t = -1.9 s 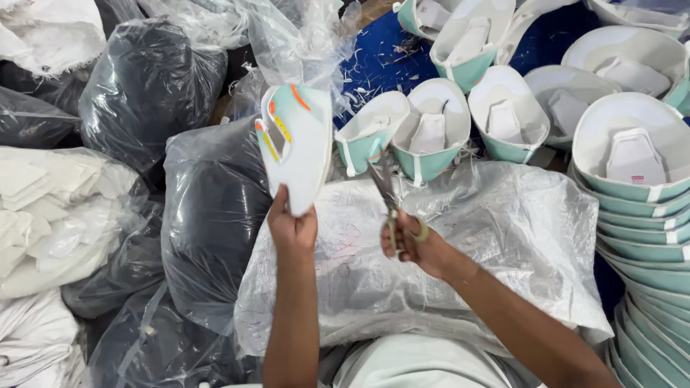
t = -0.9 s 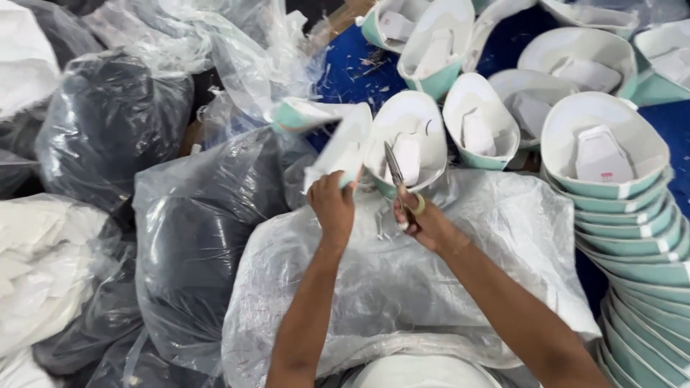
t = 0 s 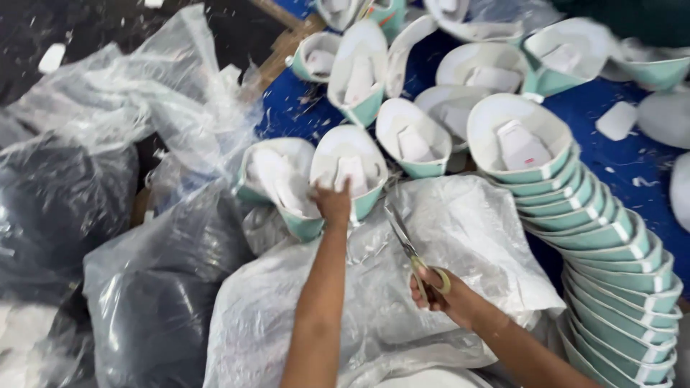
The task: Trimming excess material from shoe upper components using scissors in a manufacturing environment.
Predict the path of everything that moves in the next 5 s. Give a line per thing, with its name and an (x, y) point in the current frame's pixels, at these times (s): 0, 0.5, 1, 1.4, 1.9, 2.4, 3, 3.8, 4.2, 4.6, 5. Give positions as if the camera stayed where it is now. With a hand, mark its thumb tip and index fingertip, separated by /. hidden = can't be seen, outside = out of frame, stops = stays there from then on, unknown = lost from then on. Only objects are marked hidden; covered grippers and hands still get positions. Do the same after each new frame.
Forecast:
scissors with yellow-green handles: (412, 254) (505, 179) (515, 172) (494, 182) (318, 280) (389, 271) (445, 247) (342, 317) (333, 317) (307, 321) (389, 284)
mint and white shoe upper: (348, 170) (324, 143) (236, 162) (239, 295) (237, 340) (214, 261) (216, 253) stops
mint and white shoe upper: (413, 135) (413, 135) (413, 135) (413, 135) (413, 135) (413, 135) (317, 183) (229, 355) (235, 350) (212, 372) (200, 212)
left hand: (358, 187)/(326, 170) (282, 140)/(273, 137) (175, 190)/(167, 170) (211, 321)/(206, 305) (213, 372)/(213, 357) (185, 285)/(161, 290) (311, 221)/(276, 202) outside/(221, 364) outside/(223, 357) outside/(208, 363) (191, 215)/(171, 221)
right hand: (423, 267)/(416, 287) (506, 164)/(501, 180) (516, 166)/(510, 179) (492, 201)/(487, 211) (339, 281)/(336, 312) (400, 290)/(401, 301) (461, 264)/(447, 280) (371, 320)/(364, 350) (354, 328)/(354, 350) (327, 337)/(333, 351) (406, 304)/(409, 314)

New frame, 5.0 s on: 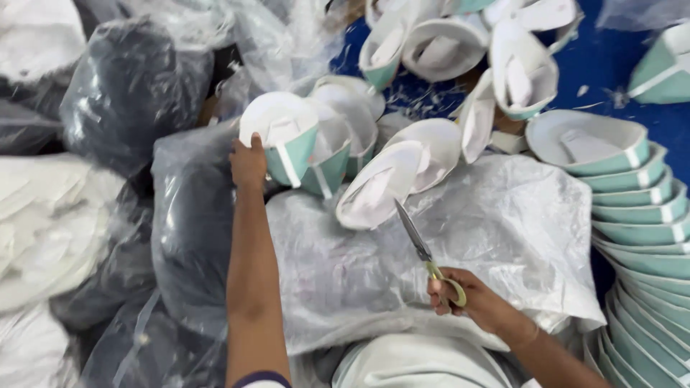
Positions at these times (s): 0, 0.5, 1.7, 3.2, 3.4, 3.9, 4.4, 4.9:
scissors with yellow-green handles: (426, 259) (475, 254) (361, 250) (524, 249) (527, 248) (506, 238) (397, 265) (371, 259)
mint and white shoe upper: (279, 135) (290, 117) stops
mint and white shoe upper: (377, 185) (380, 218) (306, 252) (310, 165) stops
mint and white shoe upper: (431, 151) (431, 151) (431, 151) (398, 136) (414, 136) (305, 209) (295, 243) (295, 246)
left hand: (259, 141)/(240, 142) (346, 229)/(340, 218) (262, 259)/(270, 237) (375, 144)/(349, 132) (388, 148)/(385, 144) (278, 236)/(269, 211) (268, 260)/(271, 234) (275, 263)/(290, 241)
right hand: (437, 281)/(436, 292) (483, 271)/(467, 287) (376, 266)/(372, 283) (527, 271)/(508, 281) (528, 267)/(511, 279) (508, 265)/(493, 272) (434, 281)/(404, 300) (406, 271)/(385, 296)

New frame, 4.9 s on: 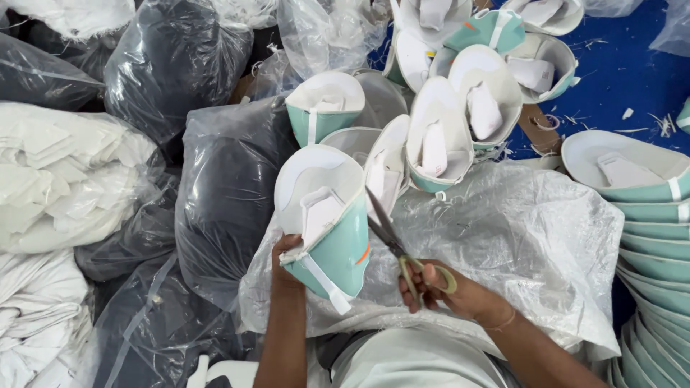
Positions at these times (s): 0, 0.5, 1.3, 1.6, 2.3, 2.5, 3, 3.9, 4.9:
scissors with yellow-green handles: (398, 250) (384, 237) (474, 253) (507, 237) (537, 233) (565, 231) (490, 256) (388, 247) (495, 243)
mint and white shoe upper: (323, 224) (314, 223) (302, 135) (310, 130) stops
mint and white shoe upper: (386, 167) (386, 167) (386, 167) (436, 164) (416, 170) (442, 155) (312, 196) (298, 211) (297, 117)
mint and white shoe upper: (439, 135) (439, 135) (439, 135) (439, 135) (439, 135) (439, 135) (439, 135) (439, 135) (382, 171)
left hand: (296, 239)/(313, 219) (283, 243)/(296, 223) (322, 148)/(278, 135) (450, 203)/(400, 156) (420, 184)/(383, 145) (387, 187)/(398, 153) (267, 211)/(285, 184) (260, 227)/(292, 200) (364, 205)/(332, 190)
right hand: (434, 267)/(405, 289) (413, 255)/(389, 277) (482, 282)/(474, 287) (510, 263)/(496, 271) (537, 255)/(517, 263) (562, 255)/(538, 260) (534, 295)/(477, 288) (426, 254)/(395, 283) (524, 256)/(486, 273)

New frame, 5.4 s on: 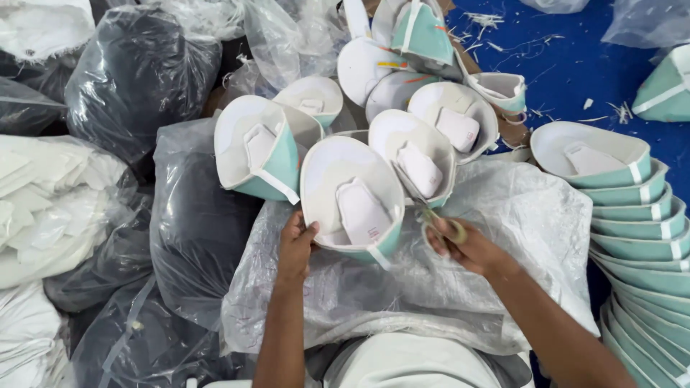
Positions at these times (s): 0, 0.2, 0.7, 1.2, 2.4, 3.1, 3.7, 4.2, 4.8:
scissors with yellow-green handles: (422, 207) (443, 233) (408, 229) (483, 231) (559, 234) (587, 227) (557, 217) (359, 219) (359, 224)
mint and white shoe upper: (351, 199) (349, 198) (346, 210) (316, 93) (289, 83) stops
mint and white shoe upper: (413, 156) (413, 156) (413, 156) (413, 156) (413, 156) (497, 76) (320, 178) (275, 222) (254, 229)
left hand: (316, 222)/(314, 208) (322, 225)/(319, 208) (309, 238)/(305, 219) (276, 113)/(266, 103) (356, 115)/(330, 79) (464, 78)/(458, 62) (260, 205)/(256, 177) (241, 247)/(233, 223) (241, 247)/(240, 227)
right hand: (443, 217)/(432, 239) (491, 239)/(450, 272) (418, 237)/(410, 254) (489, 251)/(475, 266) (557, 257)/(538, 264) (585, 252)/(559, 258) (559, 240)/(533, 251) (395, 224)/(366, 256) (388, 241)/(369, 260)

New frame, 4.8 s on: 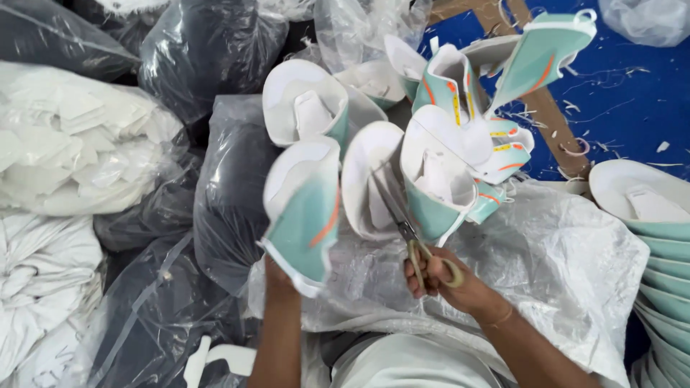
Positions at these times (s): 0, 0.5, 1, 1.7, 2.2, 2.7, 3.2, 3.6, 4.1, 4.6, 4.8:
scissors with yellow-green handles: (409, 233) (376, 242) (480, 273) (421, 242) (460, 232) (456, 200) (437, 240) (413, 222) (506, 259) (513, 260) (475, 252)
mint and white shoe upper: (302, 213) (250, 219) (303, 114) (414, 170) stops
mint and white shoe upper: (372, 178) (372, 178) (372, 178) (376, 200) (405, 194) (432, 203) (376, 185) (369, 197) (329, 107) (354, 99) (354, 99)
mint and white shoe upper: (437, 175) (437, 175) (437, 175) (437, 175) (437, 175) (437, 175) (437, 175) (437, 175) (437, 175) (427, 161) (396, 156)
left hand: (285, 228)/(287, 208) (264, 182)/(262, 167) (299, 158)/(261, 157) (344, 220)/(341, 200) (355, 221)/(359, 200) (374, 239)/(381, 219) (339, 208)/(351, 198) (324, 217)/(330, 203) (290, 129)/(267, 118) (376, 184)/(378, 181) (332, 192)/(341, 175)
right hand: (439, 257)/(410, 270) (390, 265)/(387, 279) (496, 307)/(480, 311) (414, 265)/(420, 262) (485, 258)/(446, 263) (456, 228)/(446, 231) (453, 265)/(437, 268) (430, 234)/(415, 253) (513, 278)/(493, 287) (541, 284)/(499, 291) (516, 280)/(464, 286)

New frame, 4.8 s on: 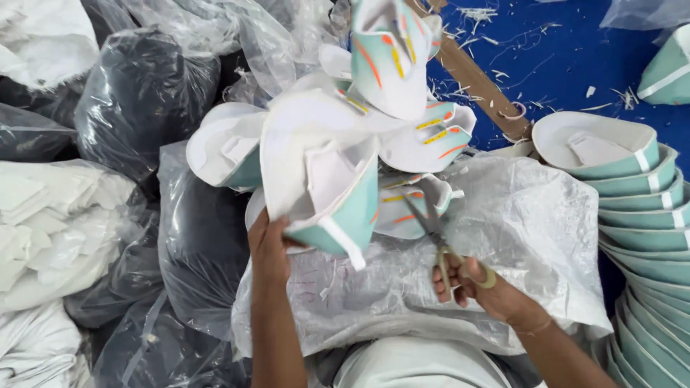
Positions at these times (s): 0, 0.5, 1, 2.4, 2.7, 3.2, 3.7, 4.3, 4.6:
scissors with yellow-green handles: (438, 239) (376, 220) (384, 228) (429, 251) (479, 235) (511, 238) (527, 226) (555, 226) (507, 231)
mint and white shoe upper: (320, 172) (287, 209) (269, 216) (229, 200) (282, 158) (293, 123) (267, 134) (267, 134) hidden
mint and white shoe upper: (347, 103) (347, 103) (347, 103) (347, 103) (347, 103) (347, 103) (405, 127) (414, 21) (297, 141)
left hand: (283, 217)/(289, 197) (260, 265)/(262, 244) (259, 258)/(258, 241) (235, 216)/(200, 197) (247, 173)/(227, 148) (252, 132)/(240, 110) (388, 153)/(389, 125) (328, 84)/(298, 57) (244, 200)/(249, 176)
right hand: (479, 259)/(438, 274) (424, 242)/(373, 256) (408, 267)/(394, 261) (443, 284)/(436, 287) (485, 266)/(474, 271) (514, 264)/(502, 272) (525, 254)/(514, 261) (549, 254)/(533, 257) (514, 261)/(494, 264)

